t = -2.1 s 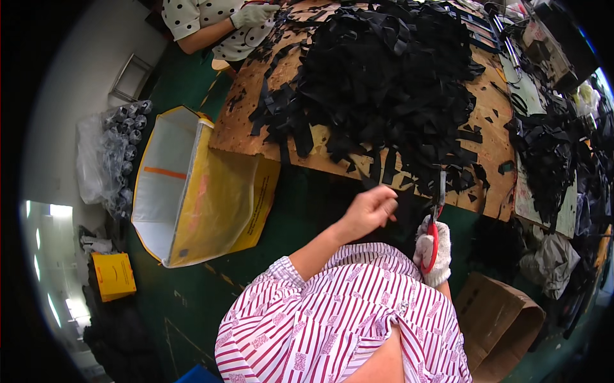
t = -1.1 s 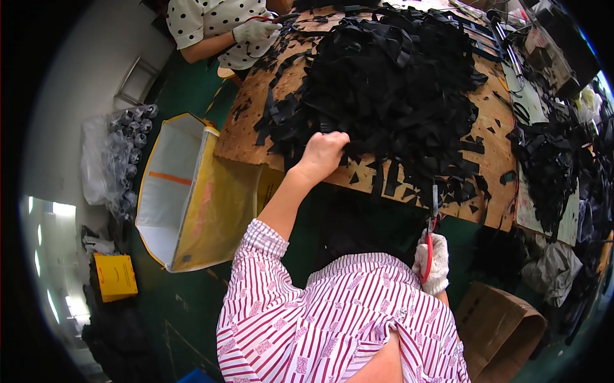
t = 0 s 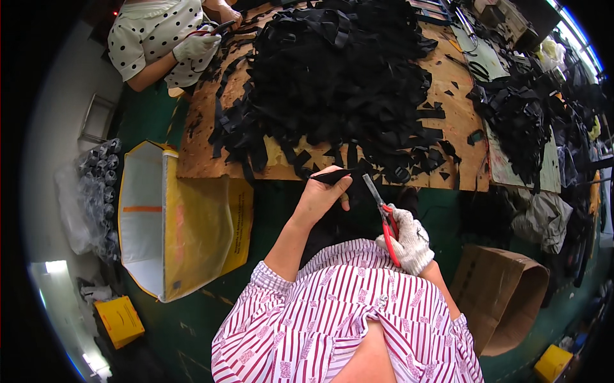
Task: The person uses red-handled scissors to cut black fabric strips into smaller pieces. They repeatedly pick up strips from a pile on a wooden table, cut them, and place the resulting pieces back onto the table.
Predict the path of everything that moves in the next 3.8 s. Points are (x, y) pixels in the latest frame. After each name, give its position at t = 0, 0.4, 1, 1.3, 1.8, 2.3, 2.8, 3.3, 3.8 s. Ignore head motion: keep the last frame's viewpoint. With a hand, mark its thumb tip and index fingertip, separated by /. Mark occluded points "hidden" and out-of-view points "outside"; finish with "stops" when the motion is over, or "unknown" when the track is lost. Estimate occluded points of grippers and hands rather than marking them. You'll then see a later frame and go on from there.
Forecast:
red-handled scissors: (386, 216) (387, 215) (387, 213) (387, 212) (401, 197) (400, 193) stops
bunch of black fabric strips: (334, 176) (342, 181) (349, 187) (351, 195) (355, 201) (373, 213) (354, 208) (212, 166) (237, 152)
left hand: (353, 178)/(353, 180) (360, 182)/(361, 180) (363, 186)/(362, 184) (364, 193)/(361, 189) (370, 204)/(369, 198) (368, 219)/(376, 204) (357, 218)/(357, 189) (220, 157)/(228, 157) (244, 151)/(243, 155)
right hand: (381, 240)/(394, 212) (381, 239)/(391, 217) (384, 238)/(389, 222) (385, 237)/(388, 222) (389, 223)/(394, 208) (387, 217)/(400, 199) stops

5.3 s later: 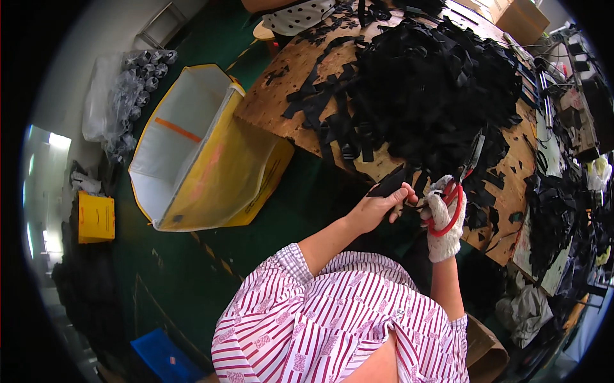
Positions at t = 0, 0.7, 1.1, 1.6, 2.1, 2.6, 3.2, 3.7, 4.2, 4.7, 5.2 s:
red-handled scissors: (458, 186) (430, 219) (414, 229) (411, 228) (412, 225) (428, 223) (420, 191) (421, 197) (416, 205) (419, 200) (442, 199)
bunch of black fabric strips: (388, 183) (369, 181) (374, 182) (382, 191) (385, 198) (348, 177) (376, 198) (343, 197) (315, 162) (318, 175) (389, 240)
left hand: (409, 195)/(414, 197) (387, 185)/(385, 186) (392, 187)/(390, 192) (398, 196)/(393, 203) (398, 205)/(394, 209) (363, 177)/(367, 181) (388, 208)/(391, 196) (358, 193)/(361, 195) (306, 162)/(310, 160) (328, 164)/(333, 161) (392, 239)/(399, 233)
right hand: (432, 197)/(441, 185) (415, 241)/(432, 224) (401, 253)/(424, 225) (398, 251)/(417, 232) (405, 246)/(411, 234) (417, 237)/(421, 229) (401, 211)/(418, 198) (402, 215)/(416, 203) (398, 224)/(412, 212) (400, 216)/(407, 212) (421, 210)/(433, 199)

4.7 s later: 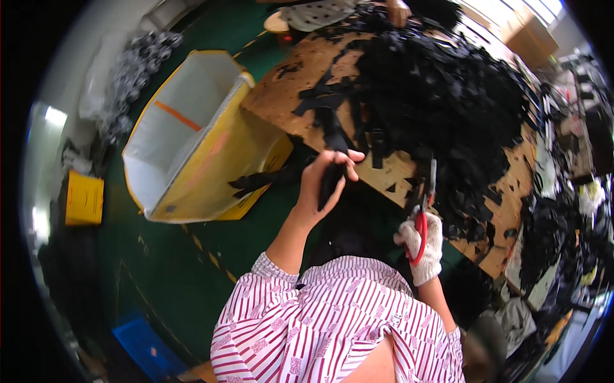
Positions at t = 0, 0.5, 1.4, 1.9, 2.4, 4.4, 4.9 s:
red-handled scissors: (424, 211) (446, 211) (430, 220) (442, 220) (430, 219) (403, 237) (418, 230)
bunch of black fabric strips: (330, 179) (392, 247) (385, 209) (384, 205) (385, 206) (381, 207) (378, 213)
left hand: (341, 169)/(346, 166) (394, 246)/(402, 241) (402, 225)/(403, 223) (401, 218)/(400, 216) (397, 218)/(398, 221) (395, 212)/(389, 220) (391, 228)/(388, 224)
right hand: (405, 225)/(411, 221) (425, 220)/(437, 210) (406, 238)/(424, 225) (420, 229)/(434, 220) (411, 237)/(426, 226) (395, 257)/(403, 244) (408, 248)/(412, 239)

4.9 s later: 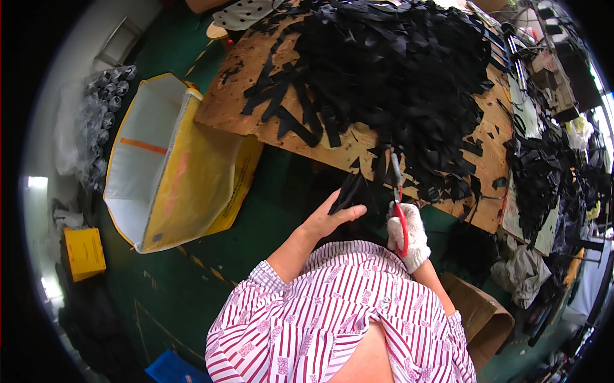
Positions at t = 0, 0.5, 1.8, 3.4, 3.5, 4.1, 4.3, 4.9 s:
red-handled scissors: (398, 201) (399, 206) (428, 163) (390, 206) (392, 205) (416, 196) (405, 199) (404, 198)
bunch of black fabric strips: (349, 193) (295, 162) (353, 199) (352, 188) (355, 191) (331, 187) (289, 182) (269, 108)
left hand: (365, 206)/(363, 202) (312, 159)/(311, 156) (378, 200)/(381, 191) (368, 184)/(365, 183) (368, 186)/(365, 186) (338, 183)/(345, 179) (297, 164)/(310, 167) (267, 119)/(262, 105)
right hand: (391, 223)/(394, 212) (393, 221)/(394, 214) (402, 184)/(411, 166) (381, 231)/(393, 213) (382, 230)/(394, 212) (407, 213)/(408, 211) (398, 215)/(399, 214) (397, 216)/(396, 215)

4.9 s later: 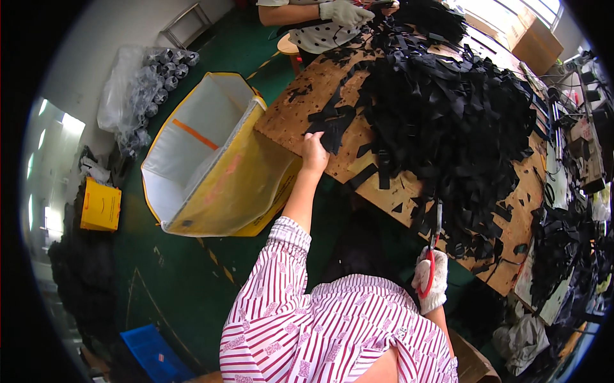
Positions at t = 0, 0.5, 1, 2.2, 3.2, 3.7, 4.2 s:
red-handled scissors: (433, 247) (426, 246) (445, 203) (453, 216) (415, 246) (413, 249) (410, 248)
bunch of black fabric strips: (328, 136) (308, 167) (384, 245) (390, 244) (379, 210) (382, 217) (383, 222)
left hand: (323, 146)/(321, 132) (321, 168)/(321, 164) (386, 244)/(388, 234) (391, 233)/(403, 224) (394, 211)/(395, 220) (395, 217)/(391, 224) (396, 222)/(393, 222)
right hand: (423, 262)/(422, 261) (414, 258)/(422, 253) (420, 219)/(438, 207) (430, 234)/(445, 223) (403, 278)/(422, 255) (397, 273)/(412, 259) (396, 269)/(410, 257)

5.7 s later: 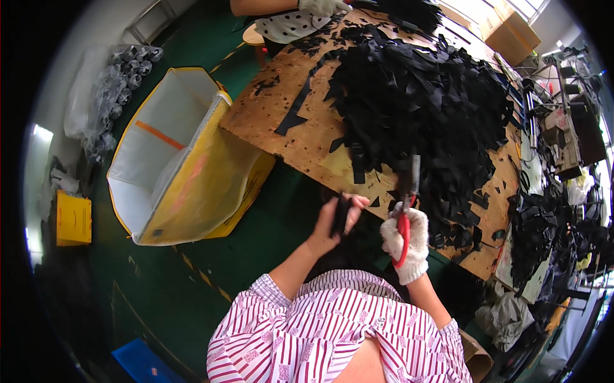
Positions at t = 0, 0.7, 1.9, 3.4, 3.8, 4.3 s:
red-handled scissors: (406, 211) (417, 222) (423, 197) (402, 234) stops
bunch of black fabric strips: (341, 215) (328, 93) (358, 203) (368, 198) (370, 204) (370, 209)
left hand: (360, 206)/(357, 202) (337, 100)/(335, 103) (376, 200)/(379, 195) (386, 205)/(382, 200) (389, 207)/(386, 206) (385, 210)/(378, 221)
right hand: (387, 226)/(400, 213) (397, 238)/(411, 228) (399, 212)/(417, 201) (386, 256)/(408, 235) (383, 259)/(402, 239) (381, 257)/(397, 241)

